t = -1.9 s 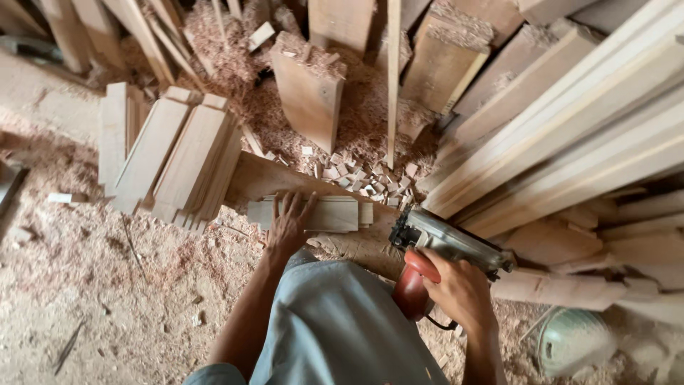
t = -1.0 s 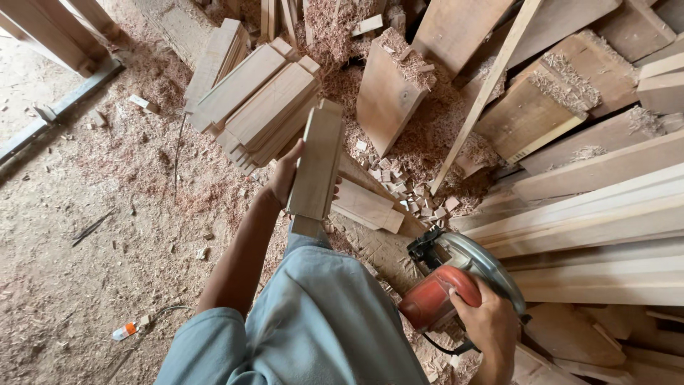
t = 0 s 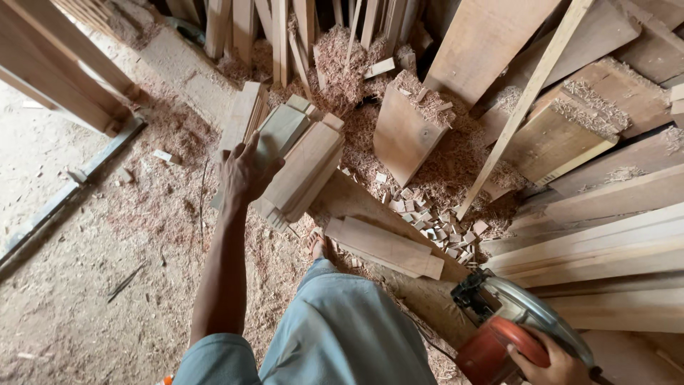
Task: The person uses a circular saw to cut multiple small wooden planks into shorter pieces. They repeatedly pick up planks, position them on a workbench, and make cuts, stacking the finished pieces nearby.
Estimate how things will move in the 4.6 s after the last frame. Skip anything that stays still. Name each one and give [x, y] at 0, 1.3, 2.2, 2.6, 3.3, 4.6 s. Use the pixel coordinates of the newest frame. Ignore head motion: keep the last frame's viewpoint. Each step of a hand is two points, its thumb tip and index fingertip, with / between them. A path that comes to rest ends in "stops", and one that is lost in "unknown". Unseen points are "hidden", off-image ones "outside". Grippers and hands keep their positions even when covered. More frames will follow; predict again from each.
circular saw with red handle: [515, 332] [519, 347] outside outside [476, 384] [430, 265]
grey-green tenoned plank: [267, 144] [286, 136] stops
pinkish tenoned plank: [383, 247] [390, 251] [421, 242] [469, 297] [405, 251] [379, 244]
left hand: [282, 165]/[254, 133] [380, 266]/[396, 235] [407, 266]/[403, 223] [442, 309]/[460, 278] [388, 270]/[400, 233] [402, 266]/[408, 245]
right hand: [511, 349]/[525, 326] [521, 365]/[547, 352] outside outside outside [419, 291]/[433, 269]

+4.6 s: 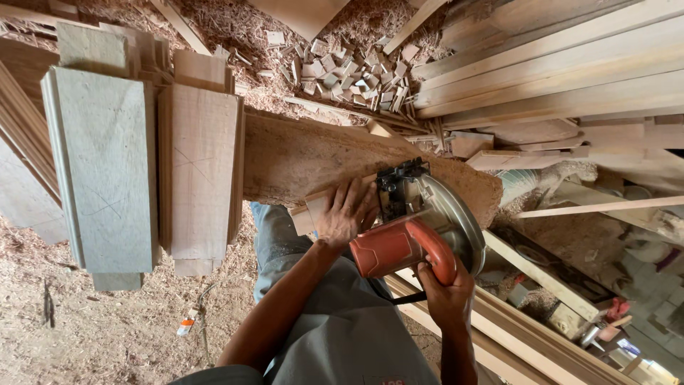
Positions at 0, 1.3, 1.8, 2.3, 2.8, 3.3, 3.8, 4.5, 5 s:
circular saw with red handle: [420, 227] [416, 214] [417, 206] [429, 198] [481, 262] [468, 252] [424, 227] [410, 213] [405, 208]
pinkish tenoned plank: [342, 203] [341, 203] [343, 201] [345, 204] [362, 196] [354, 176] [345, 196] [338, 200] [336, 201]
left hand: [376, 208]/[373, 184] [374, 208]/[373, 183] [374, 217]/[374, 183] [375, 219]/[373, 185] [358, 221]/[357, 183] [354, 196]/[355, 159] [373, 203]/[365, 178] [367, 206]/[363, 180] [365, 201]/[364, 180]
right hand: [422, 265]/[427, 233] [419, 255]/[429, 223] [422, 246]/[432, 219] [432, 236]/[447, 218] [481, 289]/[491, 275] [469, 282]/[478, 266] [424, 259]/[429, 238] [416, 254]/[422, 228] [411, 250]/[418, 226]

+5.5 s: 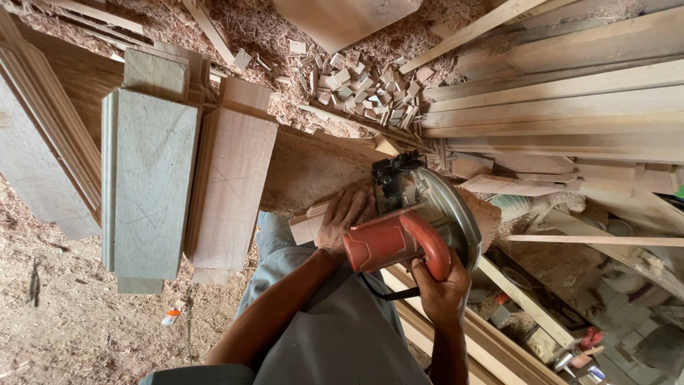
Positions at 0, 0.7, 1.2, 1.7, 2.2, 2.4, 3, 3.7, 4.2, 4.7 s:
circular saw with red handle: [414, 219] [414, 215] [424, 222] [494, 290] [505, 294] [504, 294] [466, 268] [408, 244] [406, 239] [406, 233]
pinkish tenoned plank: [343, 214] [344, 213] [343, 217] [376, 211] [363, 217] [365, 214] [362, 209] [336, 214] stops
left hand: [365, 225]/[371, 195] [369, 227]/[371, 196] [367, 220]/[367, 195] [385, 228]/[389, 194] [377, 223]/[369, 221] [387, 237]/[365, 215] [374, 222]/[366, 190] [366, 220]/[363, 196] stops
right hand: [416, 261]/[426, 237] [416, 257]/[425, 234] [428, 262]/[438, 244] [478, 316]/[487, 295] [481, 321]/[492, 295] [482, 318]/[496, 292] [461, 291]/[470, 274] [409, 277]/[417, 256] stops

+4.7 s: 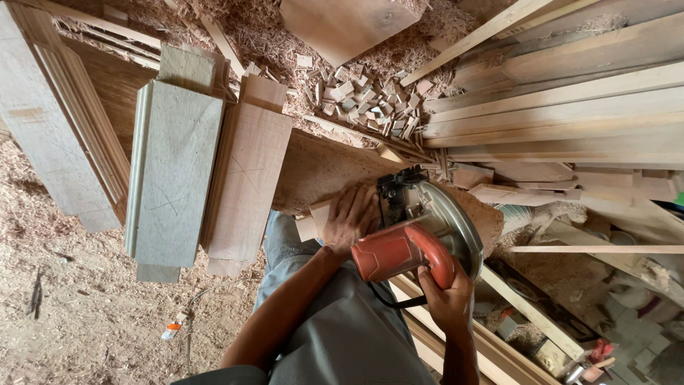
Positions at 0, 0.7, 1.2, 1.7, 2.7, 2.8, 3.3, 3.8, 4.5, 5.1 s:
circular saw with red handle: [419, 228] [418, 222] [415, 209] [467, 268] [427, 251] [416, 246] [407, 239] [407, 235] [406, 229] [404, 222]
pinkish tenoned plank: [347, 212] [347, 213] [343, 219] [370, 208] [355, 208] [347, 213] [337, 215] [339, 217] stops
left hand: [378, 218]/[375, 195] [361, 211]/[377, 195] [370, 228]/[371, 197] [388, 231]/[379, 191] [370, 220]/[353, 191] [369, 218]/[358, 192] [370, 223]/[361, 192] [371, 223]/[361, 193] [357, 211]/[366, 195] [365, 229]/[362, 198]
right hand: [422, 269]/[427, 246] [422, 262]/[428, 243] [415, 241]/[425, 222] [467, 297]/[478, 285] [427, 279]/[435, 262] [419, 277]/[425, 258] [415, 276]/[418, 250] [415, 271]/[418, 248] [416, 269]/[420, 242] [411, 258]/[414, 235]

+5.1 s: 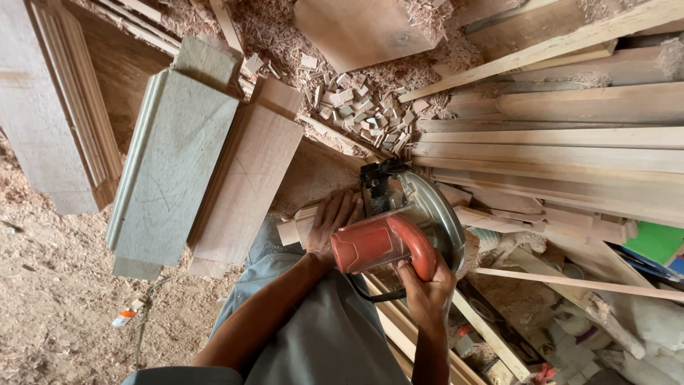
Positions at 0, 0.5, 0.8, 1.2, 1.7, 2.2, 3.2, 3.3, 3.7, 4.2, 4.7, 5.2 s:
circular saw with red handle: [401, 225] [401, 216] [441, 285] [482, 296] [479, 290] [485, 289] [470, 239] [468, 238] [466, 243] [463, 249] [461, 255] [468, 266]
pinkish tenoned plank: [330, 217] [326, 218] [353, 217] [362, 210] [362, 210] [351, 214] [242, 187] [235, 187] [258, 180] stops
pale grooved planks: [53, 102] [53, 102] [53, 102] [53, 102] [53, 102] [53, 102] [53, 102] [53, 102] [70, 74] outside [267, 263] [367, 242]
left hand: [355, 229]/[357, 196] [352, 232]/[353, 199] [366, 232]/[362, 199] [502, 300]/[545, 283] [496, 278]/[511, 262] [352, 230]/[346, 196] [270, 208]/[218, 176] [268, 206]/[219, 173] [113, 104]/outside [34, 137]/outside [269, 337]/[225, 248] [360, 274]/[354, 220]
right hand: [403, 263]/[410, 240] [402, 257]/[411, 244] [435, 311]/[446, 295] [473, 328]/[486, 305] [484, 312]/[496, 297] [483, 292]/[503, 280] [471, 253]/[485, 241] [470, 253]/[483, 241] unknown

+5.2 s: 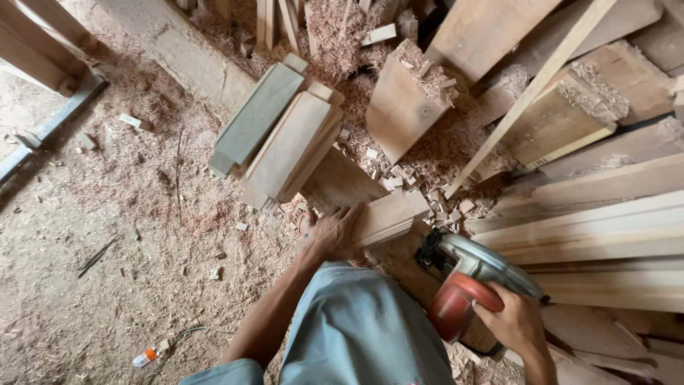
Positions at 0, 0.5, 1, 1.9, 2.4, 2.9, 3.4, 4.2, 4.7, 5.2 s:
circular saw with red handle: [470, 281] [497, 316] [456, 266] [421, 236] [423, 237] [422, 230] [419, 225] [435, 217] [469, 309] [447, 265]
pale grooved planks: [369, 225] [388, 219] [390, 210] [365, 213] [365, 214] [362, 213] [360, 218] [364, 208] [378, 217] [377, 219]
left hand: [358, 252]/[360, 201] [368, 235]/[392, 197] [393, 230]/[397, 192] [391, 234]/[397, 204] [391, 234]/[396, 206] [387, 231]/[394, 206] [378, 226]/[390, 209] [391, 228]/[395, 198] [384, 231]/[386, 208] [375, 243]/[389, 201]
right hand: [474, 304]/[480, 288] [482, 337]/[500, 324] [448, 286]/[458, 277] [412, 263]/[428, 247] [415, 266]/[431, 251] [412, 257]/[427, 242] [409, 251]/[424, 237] [428, 243]/[443, 233] [461, 331]/[475, 327] [440, 293]/[450, 281]

